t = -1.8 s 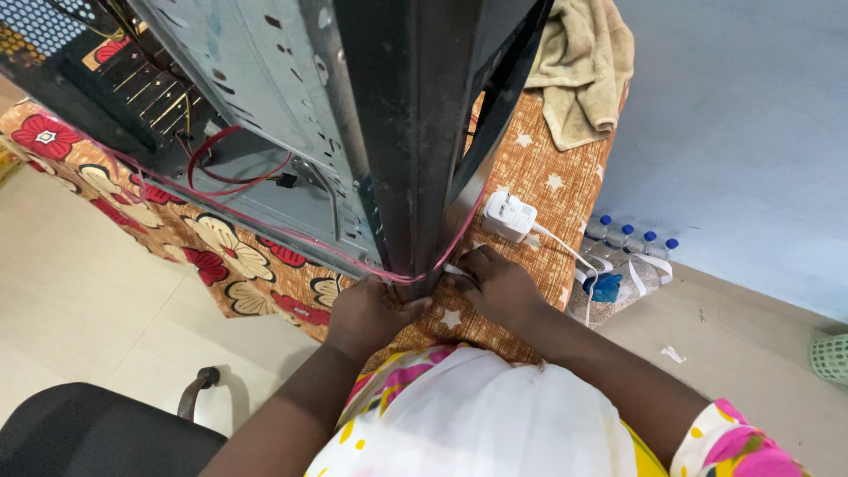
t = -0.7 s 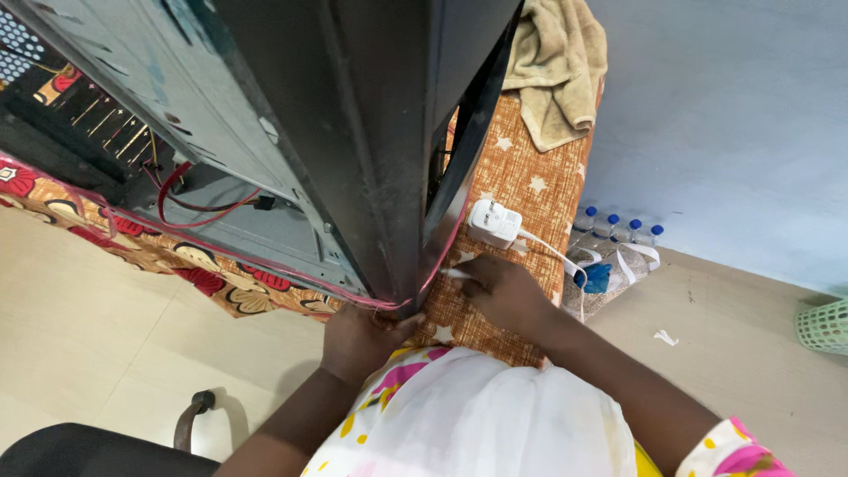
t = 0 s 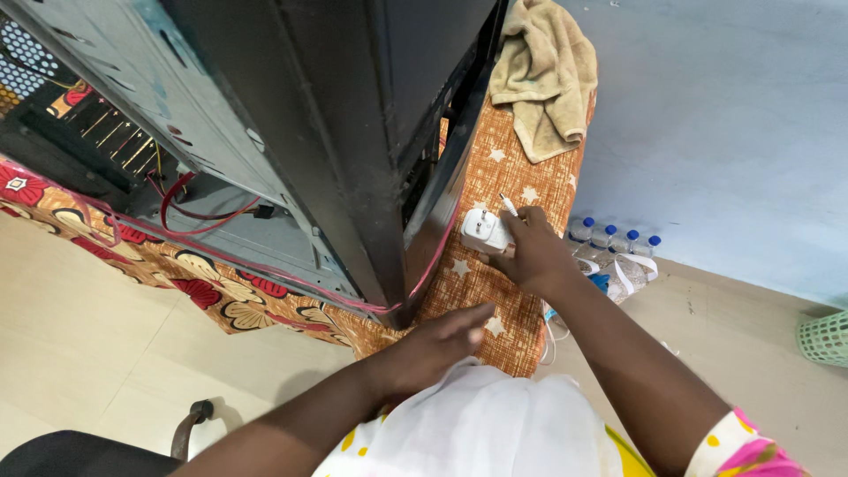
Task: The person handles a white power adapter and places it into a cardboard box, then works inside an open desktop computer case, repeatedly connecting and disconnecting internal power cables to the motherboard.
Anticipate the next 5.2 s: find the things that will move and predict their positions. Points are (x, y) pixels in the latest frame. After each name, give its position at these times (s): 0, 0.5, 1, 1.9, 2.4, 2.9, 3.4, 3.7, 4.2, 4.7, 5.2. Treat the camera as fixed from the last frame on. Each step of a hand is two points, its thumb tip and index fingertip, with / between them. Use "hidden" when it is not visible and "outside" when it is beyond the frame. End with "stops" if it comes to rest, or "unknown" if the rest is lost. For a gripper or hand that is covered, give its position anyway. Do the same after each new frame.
white power adapter with cord: (485, 232) (518, 272) (426, 334) (222, 408) (236, 372) (233, 328) (139, 276) (113, 260) (58, 254) outside outside
left hand: (475, 337)/(484, 311) (507, 293)/(508, 276) (422, 360)/(445, 334) (203, 463)/(269, 368) (198, 444)/(254, 342) (180, 387)/(234, 287) (71, 313)/(150, 245) (41, 292)/(121, 238) outside/(74, 233) outside/(3, 195) outside/(13, 171)
right hand: (488, 260)/(505, 213) (513, 303)/(542, 265) (467, 372)/(483, 353) (213, 394)/(239, 340) (240, 448)/(283, 342) (230, 386)/(298, 295) (115, 336)/(198, 256) (102, 319)/(162, 239) (36, 301)/(123, 232) outside/(41, 190) outside/(5, 154)

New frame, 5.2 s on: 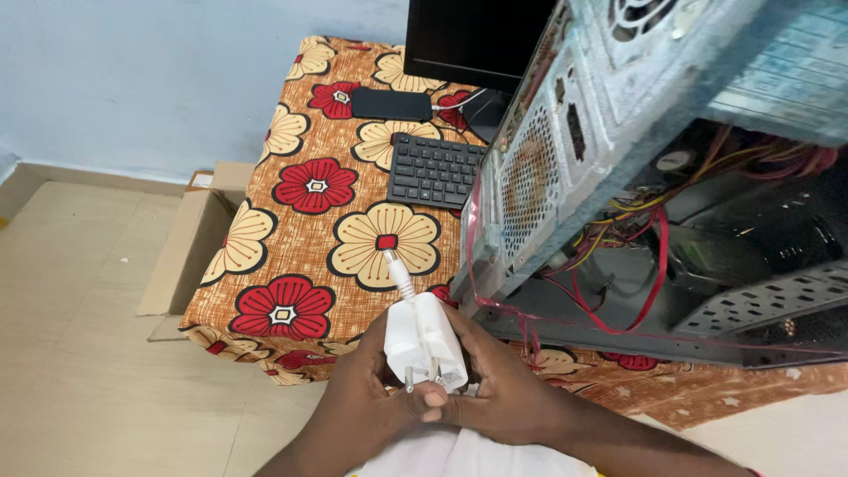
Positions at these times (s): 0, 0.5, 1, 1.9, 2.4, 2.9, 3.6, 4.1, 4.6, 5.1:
white power adapter with cord: (424, 343) (366, 317) (272, 313) (145, 187) (20, 106) (75, 148) (234, 241) (269, 278) (280, 258) (259, 236)
left hand: (443, 395)/(424, 320) (379, 371)/(380, 304) (261, 367)/(286, 297) (111, 203)/(152, 196) (29, 130)/(58, 135) (96, 176)/(117, 179) (249, 256)/(245, 258) (277, 286)/(272, 291) (289, 266)/(300, 267) (274, 265)/(284, 267)
right hand: (427, 413)/(427, 301) (365, 373)/(397, 282) (273, 382)/(288, 333) (244, 350)/(252, 336) (327, 378)/(336, 360) (178, 174)/(162, 146) (269, 260)/(271, 259) (280, 298)/(278, 311) (291, 252)/(286, 268) (285, 252)/(284, 263)

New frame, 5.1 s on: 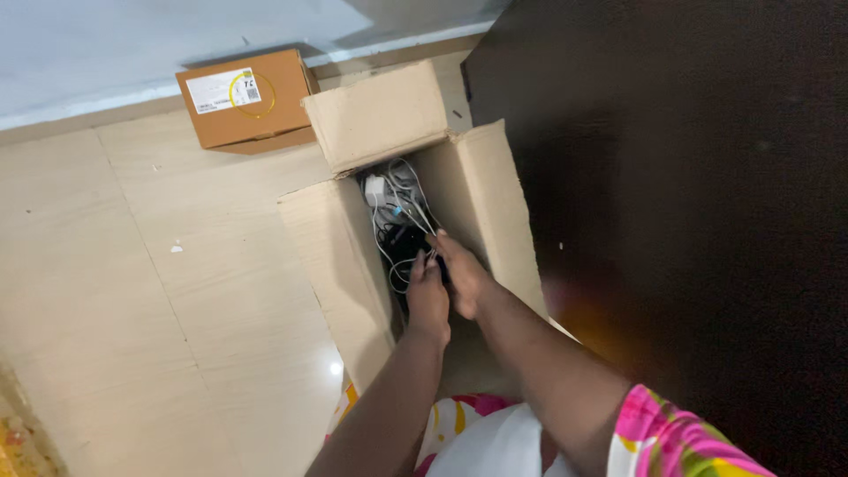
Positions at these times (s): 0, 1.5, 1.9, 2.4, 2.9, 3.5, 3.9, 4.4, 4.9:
left hand: (430, 257)/(425, 245) outside outside outside outside outside outside outside outside
right hand: (440, 232)/(422, 239) outside outside outside outside outside outside outside outside

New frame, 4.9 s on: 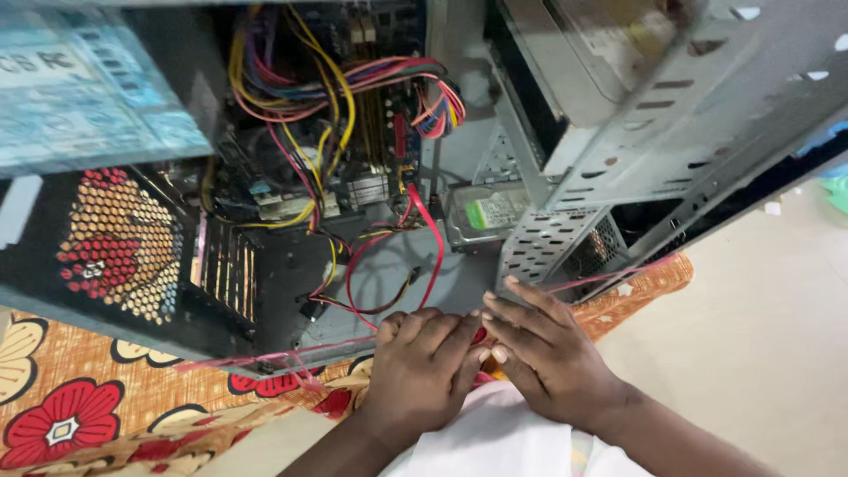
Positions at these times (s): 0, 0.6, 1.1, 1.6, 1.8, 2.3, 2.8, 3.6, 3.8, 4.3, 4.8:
left hand: (480, 357)/(476, 318) (635, 329)/(630, 294) (699, 309)/(695, 286) (739, 285)/(747, 255) (752, 269)/(774, 241) (704, 263)/(663, 260) (719, 259)/(664, 243) (721, 267)/(672, 248) (696, 284)/(666, 249) (601, 345)/(602, 326) (511, 338)/(503, 325)
right hand: (500, 353)/(486, 317) (643, 323)/(636, 294) (709, 304)/(705, 283) (723, 269)/(732, 249) (731, 244)/(743, 224) (685, 220)/(681, 186) (663, 233)/(674, 142) (674, 234)/(675, 160) (709, 253)/(732, 206) (626, 350)/(616, 339) (535, 337)/(517, 326)

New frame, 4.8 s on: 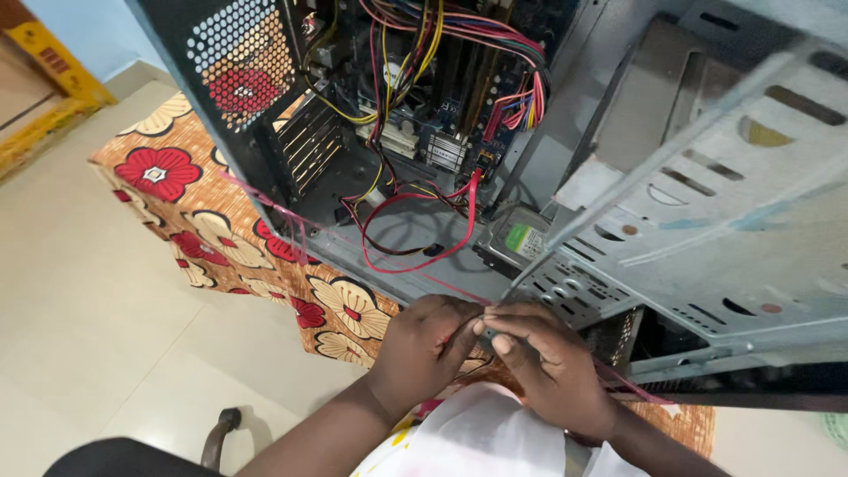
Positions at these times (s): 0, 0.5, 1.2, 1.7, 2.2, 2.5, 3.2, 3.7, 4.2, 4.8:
red, yellow and black power cable with black connectors: (379, 179) (379, 179) (382, 208) (382, 219) (372, 215) (370, 226) (360, 239) (368, 226) (378, 226) (390, 274)
left hand: (480, 326)/(482, 312) (372, 265)/(379, 250) (348, 211)/(361, 209) (360, 220)/(369, 209) (351, 231)/(366, 204) (347, 243)/(360, 212) (344, 255)/(348, 215) (334, 231)/(358, 211) (327, 224)/(340, 206) (338, 316)/(383, 285)
right hand: (501, 343)/(493, 323) (402, 275)/(404, 259) (374, 241)/(381, 233) (388, 245)/(396, 227) (376, 234)/(385, 231) (389, 237)/(387, 243) (387, 260)/(391, 243) (389, 248)/(388, 235) (413, 245)/(427, 228) (430, 234)/(446, 209)

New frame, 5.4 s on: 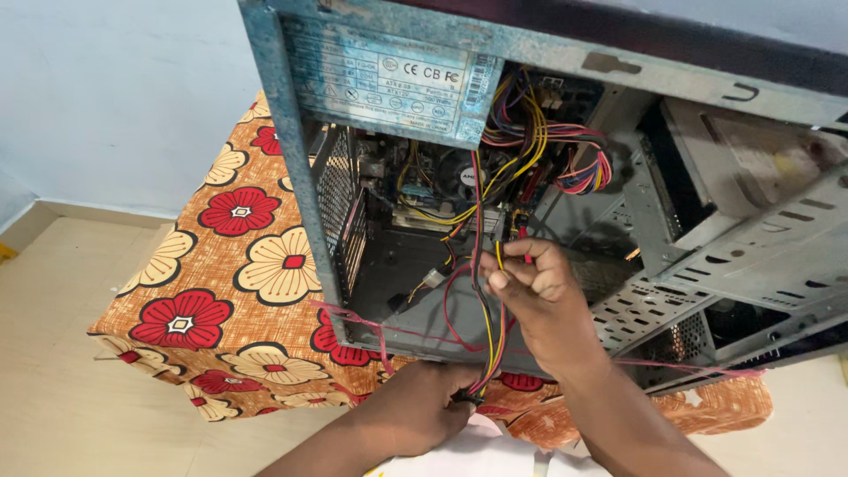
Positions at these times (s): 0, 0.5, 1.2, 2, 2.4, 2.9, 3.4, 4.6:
red, yellow and black power cable with black connectors: (493, 325) (488, 302) (484, 251) (483, 251) (486, 247) (486, 245) (501, 312) (508, 272)
left hand: (470, 413)/(485, 380) (468, 411)/(486, 381) (473, 247)/(478, 234) (477, 260)/(473, 234) (483, 263)/(471, 237) (466, 267)/(450, 233) (484, 318)/(487, 293) (510, 286)/(517, 264)
right hand: (499, 276)/(508, 252) (488, 274)/(496, 263) (497, 246)/(498, 236) (498, 245)/(505, 231) (494, 246)/(511, 234) (499, 256)/(511, 240) (504, 332)/(518, 316) (503, 290)/(494, 279)

